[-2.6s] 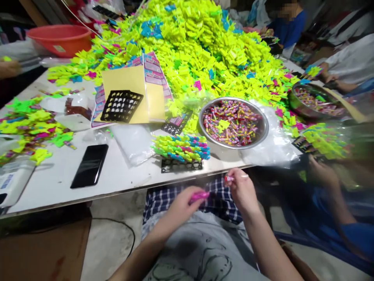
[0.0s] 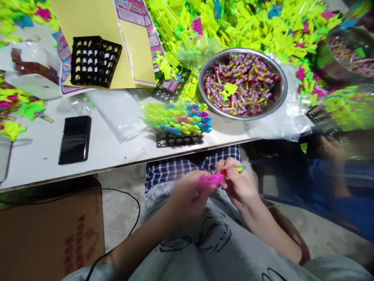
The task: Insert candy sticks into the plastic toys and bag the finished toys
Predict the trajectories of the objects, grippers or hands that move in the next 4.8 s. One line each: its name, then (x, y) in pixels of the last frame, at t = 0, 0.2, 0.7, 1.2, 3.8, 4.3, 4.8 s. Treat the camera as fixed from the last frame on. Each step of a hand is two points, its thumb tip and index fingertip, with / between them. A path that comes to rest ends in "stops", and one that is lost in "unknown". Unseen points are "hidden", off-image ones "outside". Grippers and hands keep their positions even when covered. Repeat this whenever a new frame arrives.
pink plastic toy: (211, 180) (214, 190) (217, 195) (220, 184) hidden hidden (237, 193)
candy stick: (234, 170) (239, 176) (247, 183) (242, 175) hidden (259, 184) (259, 177)
left hand: (214, 185)/(218, 188) (218, 193)/(216, 190) (220, 201)/(219, 194) (215, 188)/(222, 184) unknown
right hand: (227, 169)/(228, 175) (227, 171)/(232, 182) (231, 179)/(237, 188) (239, 176)/(233, 178) (280, 145)/(262, 160) (248, 178)/(229, 190) (247, 169)/(231, 182)

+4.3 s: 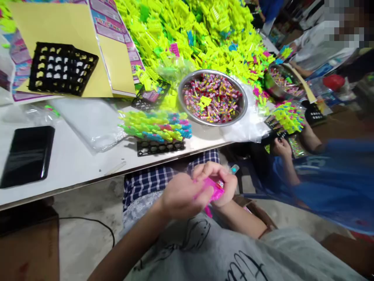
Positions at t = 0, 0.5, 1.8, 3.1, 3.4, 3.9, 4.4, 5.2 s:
pink plastic toy: hidden (216, 189) (201, 170) (208, 175) (206, 173) (212, 181) (211, 182) (207, 177)
candy stick: (229, 174) (230, 170) (217, 172) (227, 175) (226, 172) (230, 181) (231, 182) (228, 177)
right hand: (221, 171)/(207, 183) (221, 165)/(210, 178) (206, 169)/(201, 172) (222, 168)/(207, 167) (219, 167)/(205, 165) (227, 175)/(215, 174) (226, 173)/(215, 175) (222, 173)/(211, 164)

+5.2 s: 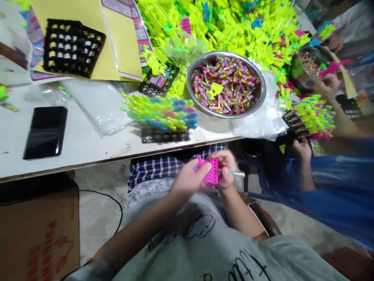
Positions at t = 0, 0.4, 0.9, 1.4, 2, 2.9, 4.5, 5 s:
pink plastic toy: (209, 170) (178, 166) (172, 143) (171, 150) (190, 146) (166, 136) (154, 126) (154, 126)
candy stick: (232, 173) (192, 165) (179, 156) (180, 163) hidden hidden hidden hidden
black tray of finished toys: (164, 119) (164, 119) (164, 119) (164, 119) (173, 124) (173, 124) (163, 119) (163, 119)
yellow plastic toy: (216, 90) (216, 90) (216, 90) (216, 90) (216, 90) (216, 90) (211, 83) (174, 146)
left hand: (213, 163)/(211, 168) (180, 160)/(182, 163) (178, 162)/(176, 155) (170, 160)/(174, 155) (166, 163)/(165, 148) (161, 165)/(165, 154) unknown
right hand: (225, 168)/(215, 158) (198, 169)/(198, 164) (181, 155)/(175, 161) (180, 168)/(180, 165) (179, 150)/(180, 148) (166, 143)/(165, 142) (219, 82)/(212, 78) (204, 120)/(193, 117)

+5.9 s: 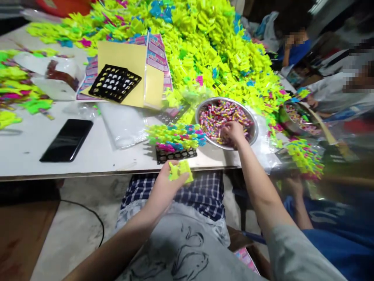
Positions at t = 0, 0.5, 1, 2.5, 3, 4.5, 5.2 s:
black tray of finished toys: (176, 143) (176, 143) (176, 143) (176, 143) (176, 143) (183, 147) (183, 149)
yellow plastic toy: (181, 170) (181, 174) (185, 180) (172, 186) (163, 183) (164, 163) (165, 160)
candy stick: hidden (198, 179) (198, 185) (184, 190) (176, 186) (164, 170) hidden
left hand: (189, 173)/(179, 165) (190, 177)/(183, 168) (193, 183)/(191, 171) (176, 187)/(174, 183) (158, 173)/(164, 173) (162, 186)/(167, 178) (162, 185)/(167, 178)
right hand: (225, 127)/(225, 125) (197, 183)/(192, 184) (200, 182)/(196, 198) (180, 194)/(176, 179) (175, 189)/(172, 173) (165, 167)/(163, 170) (162, 165)/(161, 166)

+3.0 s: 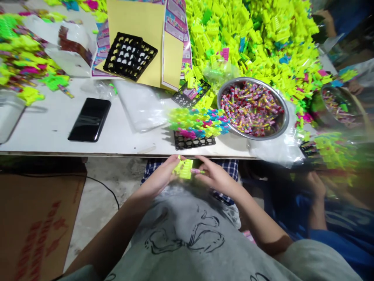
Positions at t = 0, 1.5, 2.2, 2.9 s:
yellow plastic toy: (184, 168) (181, 147) stops
candy stick: (198, 172) (183, 154) hidden hidden
left hand: (181, 159)/(186, 158) (178, 169)/(183, 162) stops
right hand: (197, 175)/(194, 159) (184, 152)/(181, 155) (181, 150)/(180, 151) (183, 149)/(179, 150)

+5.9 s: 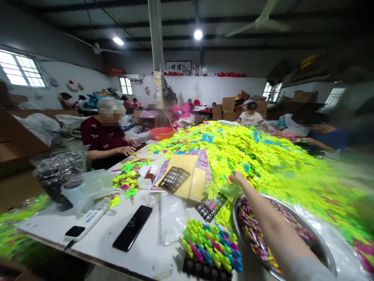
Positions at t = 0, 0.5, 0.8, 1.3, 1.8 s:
pink plastic toy: (230, 178) (219, 167) (208, 208) (224, 205) (227, 208)
right hand: (228, 176)/(230, 174) (220, 171)/(221, 172) (209, 223)/(205, 215) (230, 236)/(226, 221) (235, 228)/(226, 239)

